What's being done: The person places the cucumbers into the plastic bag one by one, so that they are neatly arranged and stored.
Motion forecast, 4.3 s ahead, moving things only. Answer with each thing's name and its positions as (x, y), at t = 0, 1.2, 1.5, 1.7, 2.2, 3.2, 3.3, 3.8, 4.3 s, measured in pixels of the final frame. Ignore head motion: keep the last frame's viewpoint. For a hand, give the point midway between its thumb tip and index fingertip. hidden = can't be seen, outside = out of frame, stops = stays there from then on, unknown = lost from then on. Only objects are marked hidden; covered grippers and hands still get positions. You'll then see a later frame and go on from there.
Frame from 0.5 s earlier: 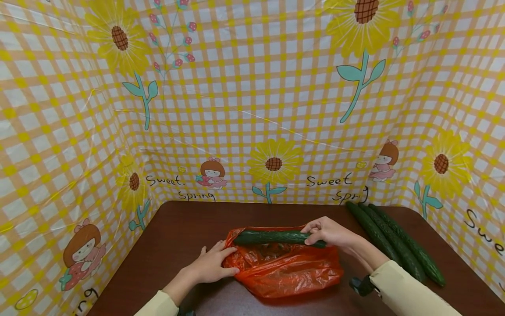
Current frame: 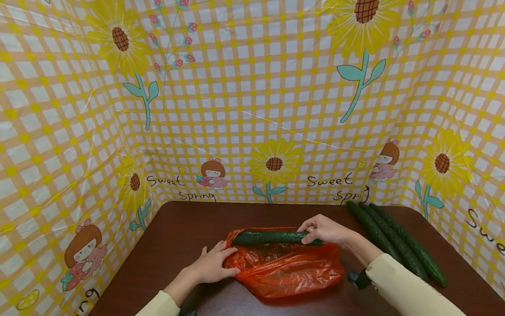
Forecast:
right hand: (311, 234) (315, 241) (324, 246) (329, 251) (333, 255) (332, 256) (332, 253) (339, 248) (357, 243)

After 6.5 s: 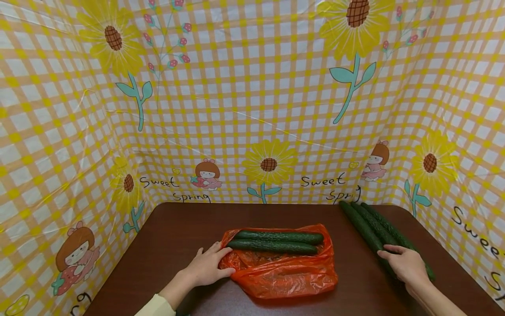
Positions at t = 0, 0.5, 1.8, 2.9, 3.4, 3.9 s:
dark green cucumber: (369, 235) (361, 240) hidden (360, 238) stops

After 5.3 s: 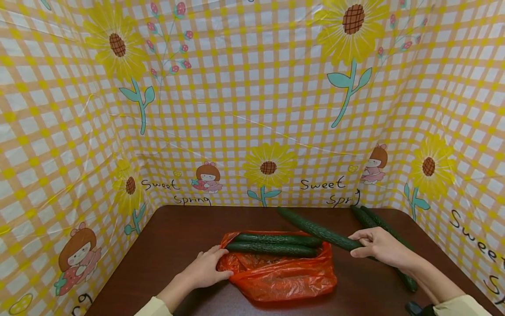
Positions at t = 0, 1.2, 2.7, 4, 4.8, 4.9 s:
dark green cucumber: (326, 234) (281, 250) (269, 255) (269, 259) stops
right hand: (361, 243) (333, 252) (311, 251) (328, 258) (335, 260) (335, 259)

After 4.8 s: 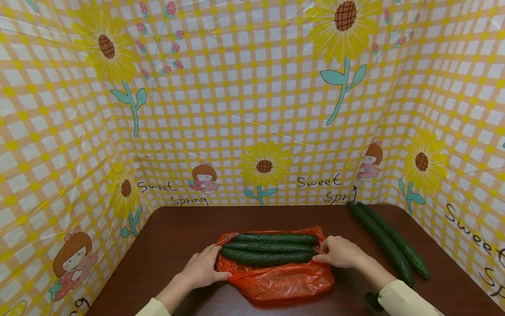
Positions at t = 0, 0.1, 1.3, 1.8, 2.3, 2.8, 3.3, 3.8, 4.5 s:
right hand: (332, 257) (332, 256) (331, 262) (330, 260) (329, 254) (336, 246) (350, 242) (366, 238) (385, 239)

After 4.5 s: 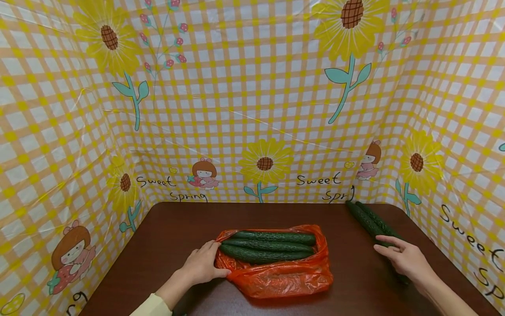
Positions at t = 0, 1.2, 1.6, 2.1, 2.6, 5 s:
right hand: (383, 239) (405, 249) (404, 249) (405, 249) (402, 253) unknown

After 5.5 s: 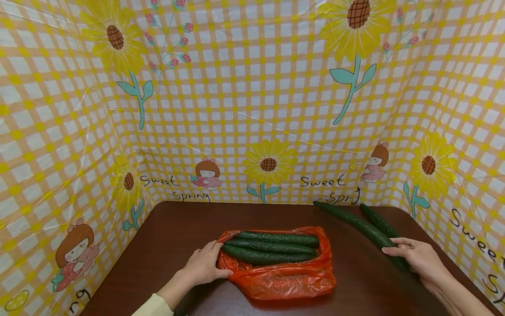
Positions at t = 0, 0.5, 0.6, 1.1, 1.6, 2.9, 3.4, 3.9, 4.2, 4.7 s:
long curved green cucumber: (368, 229) (351, 224) (348, 223) (332, 221) (311, 224) (283, 236) (279, 236) stops
right hand: (395, 241) (382, 234) (380, 234) (364, 233) (345, 231) (320, 236) (316, 236) (315, 235) (318, 234) (337, 230)

